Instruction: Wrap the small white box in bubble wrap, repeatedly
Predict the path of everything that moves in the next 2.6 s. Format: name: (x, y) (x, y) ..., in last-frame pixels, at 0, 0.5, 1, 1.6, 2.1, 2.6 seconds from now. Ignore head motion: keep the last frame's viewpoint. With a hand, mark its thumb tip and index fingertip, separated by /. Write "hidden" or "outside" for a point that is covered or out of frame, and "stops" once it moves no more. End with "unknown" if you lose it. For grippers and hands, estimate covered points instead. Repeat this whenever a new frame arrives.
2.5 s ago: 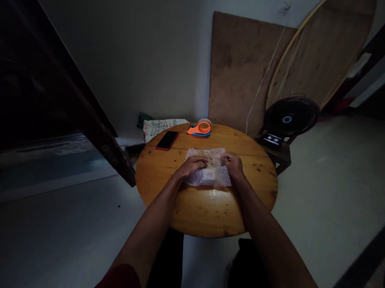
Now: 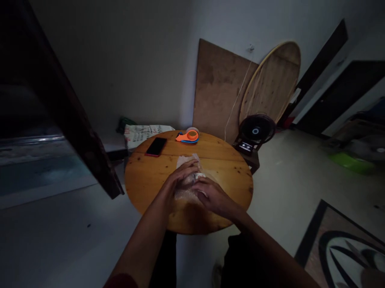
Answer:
bubble wrap sheet: (190, 178) (192, 180) (195, 181) (200, 178) stops
right hand: (198, 193)/(191, 193) (204, 187)/(196, 171) (205, 182)/(199, 169) (213, 175)/(214, 167) stops

